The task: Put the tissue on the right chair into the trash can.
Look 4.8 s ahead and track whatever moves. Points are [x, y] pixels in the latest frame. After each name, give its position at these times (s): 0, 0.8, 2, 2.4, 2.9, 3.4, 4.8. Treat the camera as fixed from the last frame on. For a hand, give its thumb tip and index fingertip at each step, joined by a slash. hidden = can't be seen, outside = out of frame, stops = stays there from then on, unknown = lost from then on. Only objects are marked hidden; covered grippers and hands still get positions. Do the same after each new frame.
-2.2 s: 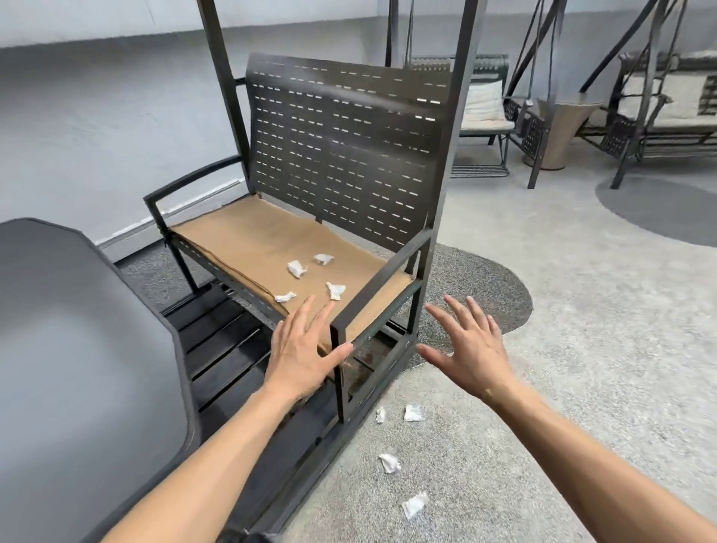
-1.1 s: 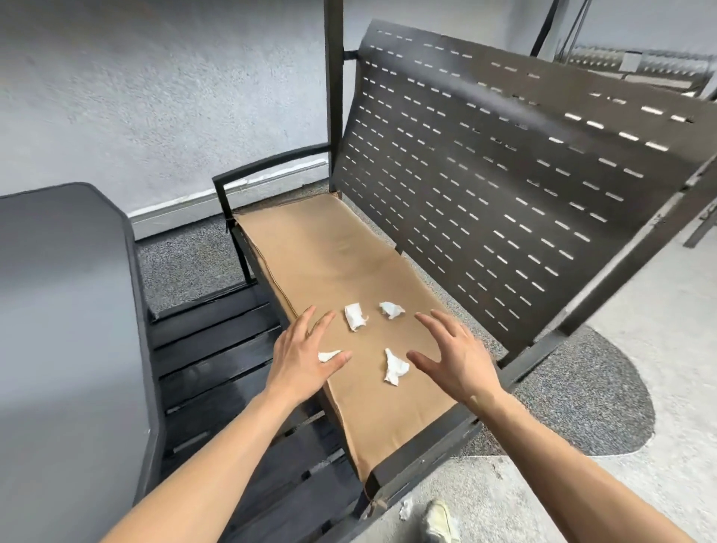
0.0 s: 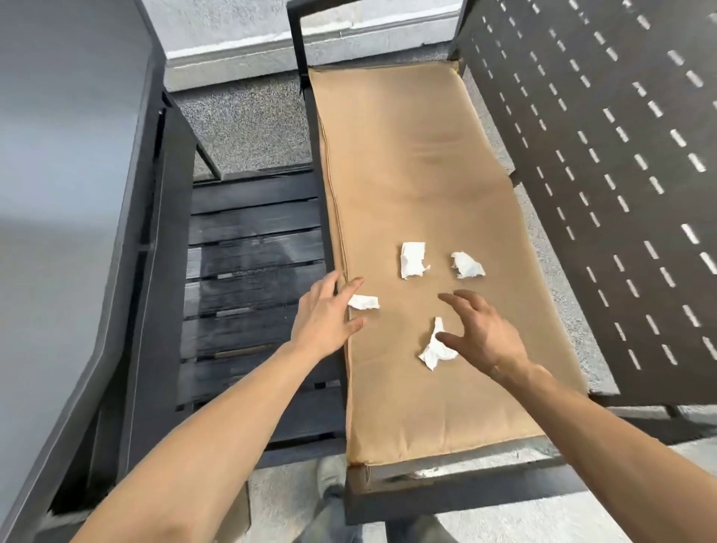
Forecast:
small white tissue: [364, 302] [371, 311] [409, 295] [400, 283] [322, 222] [209, 226] hidden
crumpled white tissue: [437, 347] [426, 357] [452, 288] [458, 286] [462, 227] [475, 227] hidden
folded white tissue: [413, 260] [413, 260] [421, 283] [411, 272] [351, 208] [273, 202] hidden
crumpled white tissue: [467, 265] [467, 265] [453, 274] [450, 285] [440, 222] [427, 211] hidden
left hand: [364, 318]/[358, 276] [362, 310]/[367, 305] [406, 282]/[413, 282] [398, 273]/[405, 269] [317, 236]/[340, 211] [226, 235]/[231, 214] unknown
right hand: [441, 332]/[444, 292] [426, 361]/[421, 336] [456, 289]/[455, 286] [460, 290]/[456, 283] [454, 231]/[447, 221] [456, 244]/[439, 221] unknown

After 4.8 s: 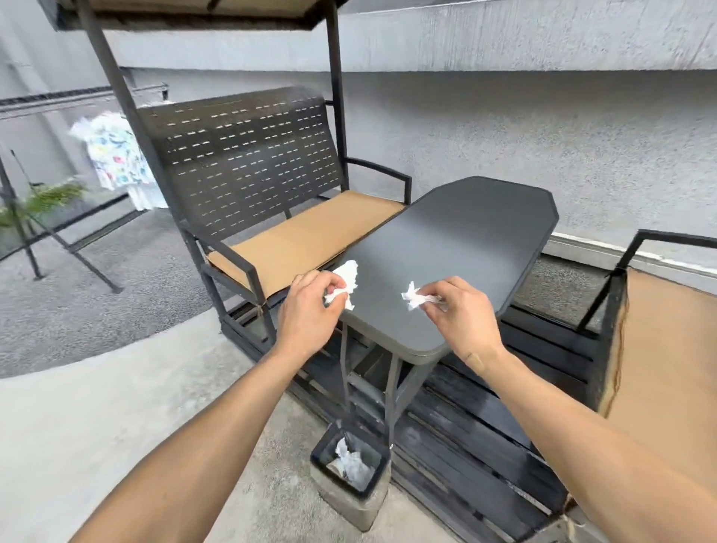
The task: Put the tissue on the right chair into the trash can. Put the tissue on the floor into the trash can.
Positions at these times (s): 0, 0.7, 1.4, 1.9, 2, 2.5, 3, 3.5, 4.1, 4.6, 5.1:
small white tissue: [335, 297] [285, 286] [319, 320] [320, 365] [320, 375] hidden hidden hidden hidden hidden hidden
crumpled white tissue: [427, 300] [350, 301] [361, 330] [351, 378] [352, 389] hidden hidden hidden hidden hidden hidden
folded white tissue: [345, 278] [297, 284] [330, 317] [329, 363] [329, 373] [335, 424] [338, 440] hidden hidden hidden hidden
crumpled white tissue: [413, 297] [340, 298] [352, 325] [342, 371] [345, 382] [355, 434] [355, 453] hidden hidden hidden hidden
left hand: [342, 292]/[344, 288] [289, 283]/[297, 281] [323, 316]/[327, 314] [323, 364]/[326, 361] [323, 373]/[327, 372] [333, 424]/[334, 422] [336, 441]/[338, 438] [332, 416]/[333, 412] [343, 381]/[357, 357] [398, 417]/[421, 387] outside/[559, 535]
right hand: [424, 303]/[418, 297] [351, 304]/[345, 298] [359, 331]/[355, 327] [350, 378]/[346, 374] [353, 388]/[349, 385] [360, 440]/[358, 438] [360, 459]/[360, 454] [358, 426]/[363, 421] [360, 387]/[382, 375] [432, 456]/[479, 450] outside

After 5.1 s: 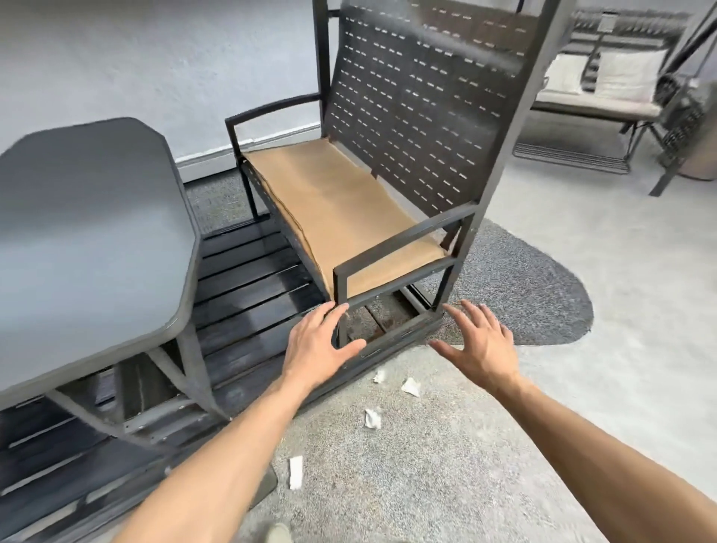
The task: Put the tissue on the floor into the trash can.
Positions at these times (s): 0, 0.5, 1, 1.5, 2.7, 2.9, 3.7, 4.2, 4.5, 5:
long folded white tissue: [296, 471] [296, 471] [296, 471] [296, 471] [296, 471] [296, 471] [301, 469] [308, 461] [345, 408] [382, 382]
crumpled white tissue: [372, 419] [372, 419] [372, 419] [372, 419] [372, 419] [372, 419] [370, 423] [377, 419] [394, 396] [410, 388]
left hand: [366, 337]/[347, 300] [382, 310]/[361, 280] [365, 296]/[342, 273] [370, 339]/[338, 325] [331, 448]/[306, 433] [328, 456]/[302, 443] [301, 478]/[294, 459] [308, 458]/[306, 455] [343, 413]/[342, 408] [375, 386]/[380, 382]
right hand: [434, 337]/[449, 300] [440, 315]/[451, 283] [407, 289]/[411, 260] [414, 316]/[406, 292] [384, 405]/[379, 385] [382, 411]/[377, 391] [375, 428]/[363, 420] [378, 417]/[376, 421] [396, 394]/[393, 394] [413, 394]/[411, 394]

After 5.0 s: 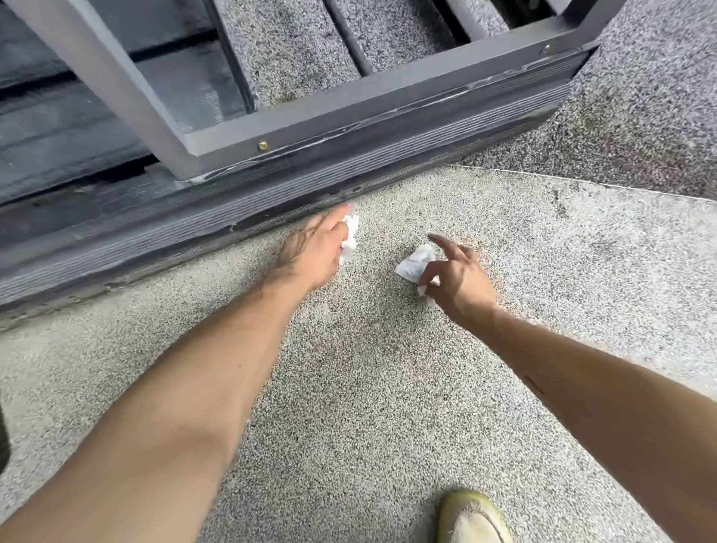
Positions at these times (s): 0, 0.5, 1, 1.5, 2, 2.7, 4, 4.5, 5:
long folded white tissue: [346, 246] [351, 249] [334, 261] [239, 224] hidden hidden hidden hidden hidden
crumpled white tissue: [425, 288] [419, 291] [417, 282] [376, 234] hidden hidden hidden hidden hidden
small crumpled white tissue: [351, 226] [354, 235] [337, 259] [260, 221] hidden hidden hidden hidden hidden
wide crumpled white tissue: [416, 264] [410, 276] [403, 268] [342, 203] hidden hidden hidden hidden hidden
left hand: [325, 254]/[339, 244] [335, 250]/[344, 244] [326, 266]/[336, 252] [233, 233]/[241, 211] unknown
right hand: [424, 291]/[419, 291] [420, 280]/[420, 287] [416, 268]/[408, 260] [378, 200]/[354, 187] unknown

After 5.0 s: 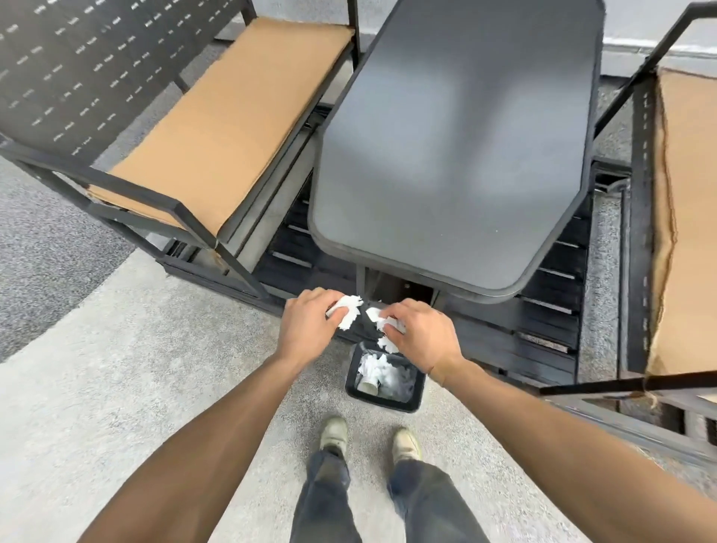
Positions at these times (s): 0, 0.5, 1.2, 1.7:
long folded white tissue: [345, 309] [353, 348] [370, 360] hidden
crumpled white tissue: [389, 343] [408, 373] [401, 384] hidden
small crumpled white tissue: [352, 309] [356, 349] [373, 361] hidden
wide crumpled white tissue: [379, 318] [408, 355] [401, 370] hidden
left hand: [346, 306]/[343, 297] [355, 344]/[353, 337] [370, 363]/[368, 359] [369, 364]/[369, 354]
right hand: [388, 321]/[382, 312] [415, 358]/[411, 352] [405, 370]/[405, 368] [403, 375]/[405, 364]

